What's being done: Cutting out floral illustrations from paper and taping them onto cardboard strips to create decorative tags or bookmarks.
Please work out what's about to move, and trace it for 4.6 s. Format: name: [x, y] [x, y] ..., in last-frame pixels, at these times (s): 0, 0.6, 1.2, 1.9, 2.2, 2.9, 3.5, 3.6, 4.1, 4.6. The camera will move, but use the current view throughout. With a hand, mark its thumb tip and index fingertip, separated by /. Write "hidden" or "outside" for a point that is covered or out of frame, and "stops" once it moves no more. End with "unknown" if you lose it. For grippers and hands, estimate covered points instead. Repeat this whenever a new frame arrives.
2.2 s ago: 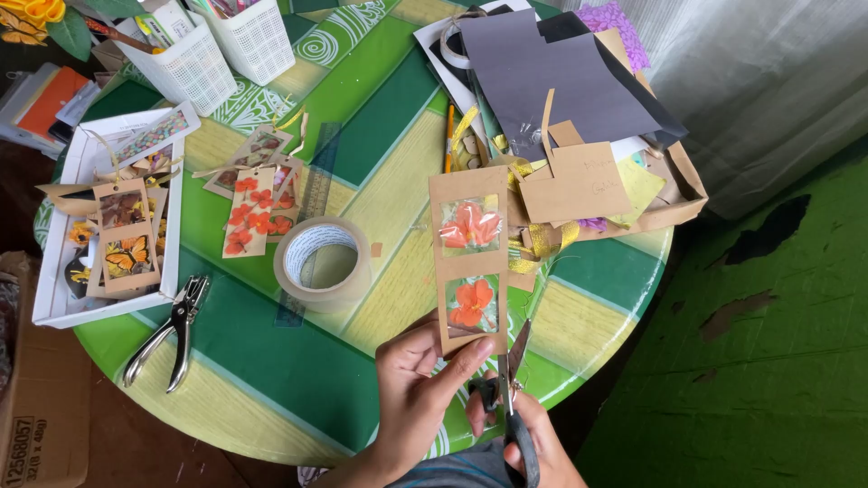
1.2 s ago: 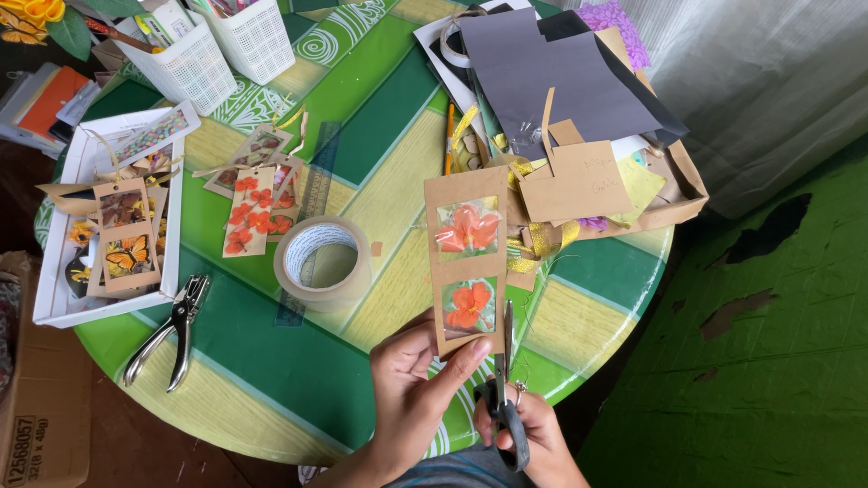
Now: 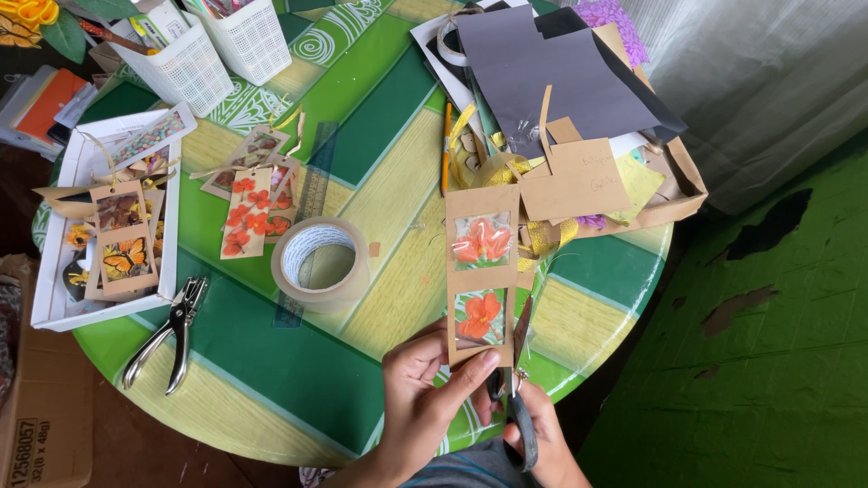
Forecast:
cardboard bookmark with two orange flowers: [481, 278] [474, 277] [523, 282] [505, 281] [507, 283] [460, 316] [490, 342] [491, 342] [487, 341] [497, 356]
black-handled scissors: [514, 384] [508, 383] [532, 390] [524, 394] [526, 394] [521, 401] [532, 414] [532, 411] [529, 401] [537, 401]
left hand: [496, 355]/[491, 372] [492, 356]/[489, 364] [486, 348]/[482, 359] [498, 351]/[488, 362] [504, 367]/[496, 362] [471, 318]/[475, 323] [495, 336]/[495, 343] [496, 336]/[494, 349] [491, 333]/[487, 352] [503, 348]/[496, 362]
right hand: [509, 430]/[486, 420] [500, 421]/[493, 424] [527, 433]/[506, 436] [518, 428]/[505, 430] [522, 425]/[502, 429] [536, 463]/[488, 443] [531, 454]/[486, 425] [531, 452]/[489, 428] [521, 442]/[491, 429] [528, 443]/[498, 419]

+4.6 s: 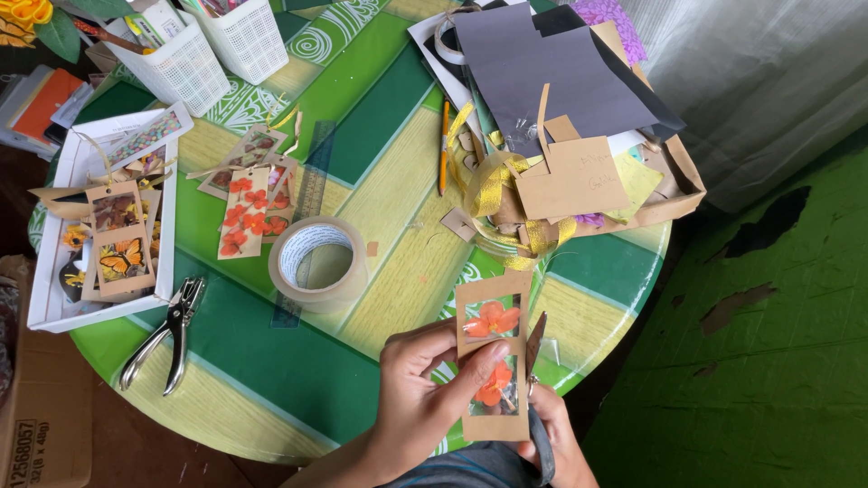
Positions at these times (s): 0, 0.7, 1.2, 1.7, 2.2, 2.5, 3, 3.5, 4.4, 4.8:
cardboard bookmark with two orange flowers: [494, 355] [498, 363] [493, 360] [481, 346] [445, 304] [434, 303] [470, 314] stops
black-handled scissors: [534, 400] [539, 401] [532, 396] [521, 363] [511, 305] [531, 312] [615, 354] [607, 336] [515, 392] [513, 389]
left hand: [500, 347]/[493, 361] [505, 354]/[498, 371] [496, 349]/[492, 366] [490, 339]/[497, 339] [445, 301]/[460, 298] [452, 314]/[457, 297] [500, 346]/[488, 312] [502, 353]/[490, 322] [491, 336]/[485, 319] [490, 332]/[484, 322]
right hand: [525, 442]/[496, 418] [510, 429]/[488, 401] [497, 415]/[493, 408] [494, 397]/[498, 403] [514, 326]/[542, 311] [533, 328]/[548, 303] [522, 389]/[540, 350] [509, 363]/[535, 338] [506, 434]/[469, 371] [503, 430]/[468, 363]

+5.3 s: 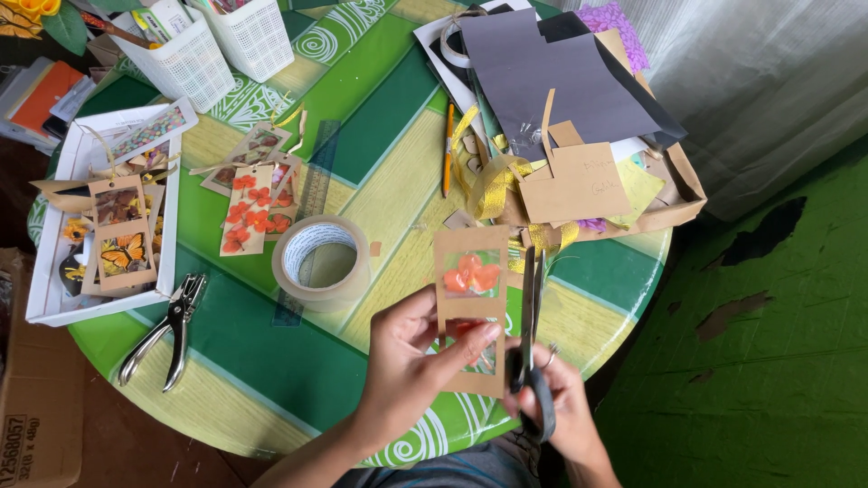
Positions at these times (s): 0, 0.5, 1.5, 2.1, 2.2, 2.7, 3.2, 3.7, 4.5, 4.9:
cardboard bookmark with two orange flowers: [471, 309] [434, 309] [426, 327] stops
black-handled scissors: [529, 352] [524, 298] [513, 366] [470, 393] [471, 388] [356, 380] [380, 352] [325, 364] [478, 357] [521, 317]
left hand: [494, 332]/[490, 315] [440, 326]/[423, 252] [490, 389]/[493, 338] [466, 421]/[526, 374] [464, 417]/[519, 368] [371, 420]/[411, 353] [385, 359]/[420, 302] [339, 374]/[364, 312] [465, 386]/[454, 320] [426, 299]/[424, 293]
right hand: [518, 393]/[502, 347] [530, 337]/[554, 290] [540, 346]/[543, 331] [561, 265]/[559, 246] [567, 267]/[567, 256] [593, 276]/[586, 271] [605, 290]/[608, 283] [605, 271]/[598, 263] [523, 363]/[500, 343] [548, 330]/[537, 302]

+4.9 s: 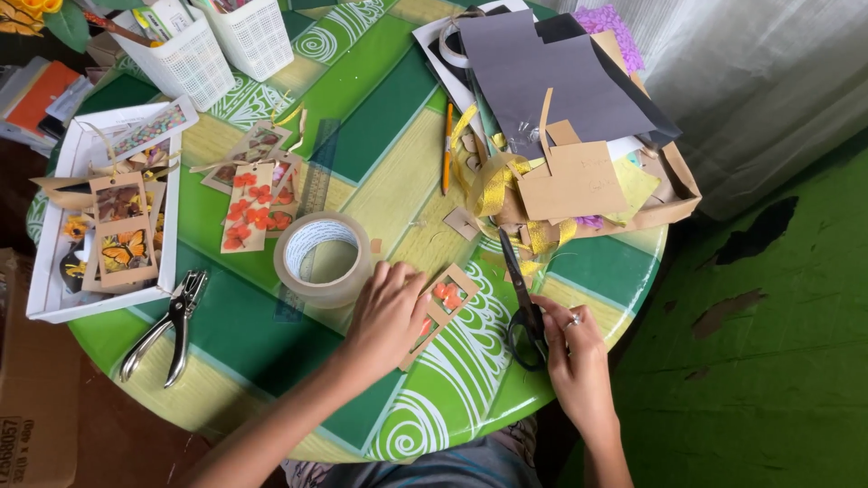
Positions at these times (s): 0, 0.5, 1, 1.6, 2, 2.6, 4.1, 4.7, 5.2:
cardboard bookmark with two orange flowers: [435, 310] [435, 310] [439, 331] [459, 375] [464, 382] [474, 379] [489, 370] [491, 353] [502, 358]
black-handled scissors: [523, 306] [507, 303] [498, 291] stops
left hand: [427, 294]/[425, 288] [455, 280]/[452, 288] [436, 318]/[435, 313] [480, 353]/[484, 351] [490, 362]/[493, 357] [496, 357]/[501, 356] [501, 356]/[509, 348] [485, 344]/[489, 341] [495, 371]/[499, 356]
right hand: [548, 323]/[537, 295] [521, 323]/[515, 310] [472, 338]/[466, 315] [489, 356]/[494, 333] [490, 358]/[491, 342] [489, 355]/[499, 347] [509, 341]/[512, 345] [557, 338]/[554, 301] [536, 348]/[532, 341]

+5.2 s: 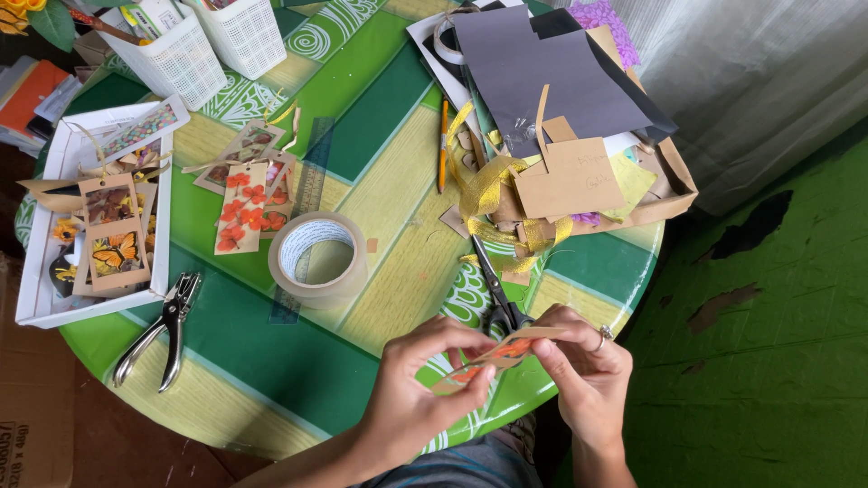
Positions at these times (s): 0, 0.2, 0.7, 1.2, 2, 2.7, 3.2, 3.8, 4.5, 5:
cardboard bookmark with two orange flowers: [499, 357] [495, 359] [490, 362] [492, 357] [447, 342] [439, 338] stops
roll of clear packing tape: [317, 259] [317, 259] [317, 259] [317, 259] [317, 259] [334, 269] [368, 342] [385, 416] [410, 433] [394, 422]
left hand: [492, 369]/[496, 354] [506, 369]/[492, 361] [483, 345]/[483, 353] [469, 328]/[481, 342] [380, 305]/[368, 260] [360, 308]/[308, 194] [449, 364]/[372, 415] [388, 452]/[371, 423] [340, 460]/[377, 365] [416, 453]/[388, 350]
right hand: [534, 345]/[529, 338] [535, 350]/[535, 345] [561, 334]/[534, 329] [505, 339]/[508, 338] [452, 316]/[453, 316] [525, 321]/[509, 311] [433, 436]/[447, 329] [434, 408]/[445, 378] outside/[438, 458] [447, 412]/[447, 383]

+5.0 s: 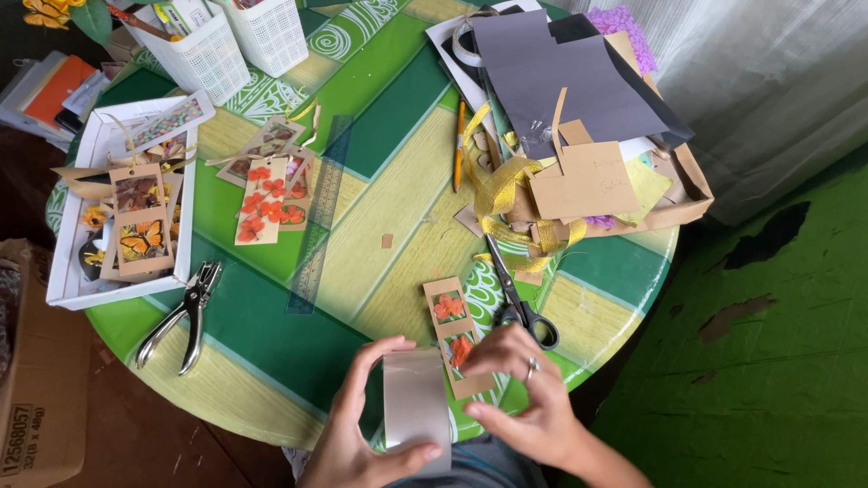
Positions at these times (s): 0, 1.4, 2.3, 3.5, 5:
roll of clear packing tape: [415, 409] [414, 403] [415, 393] [413, 388] [412, 374]
left hand: [433, 444]/[406, 343] [424, 432]/[408, 329] [419, 417]/[422, 329] [437, 383]/[431, 293] [427, 367]/[433, 304]
right hand: [464, 405]/[464, 377] [409, 344]/[407, 339] [414, 313]/[415, 314] [405, 316]/[427, 297] [522, 343]/[527, 304]

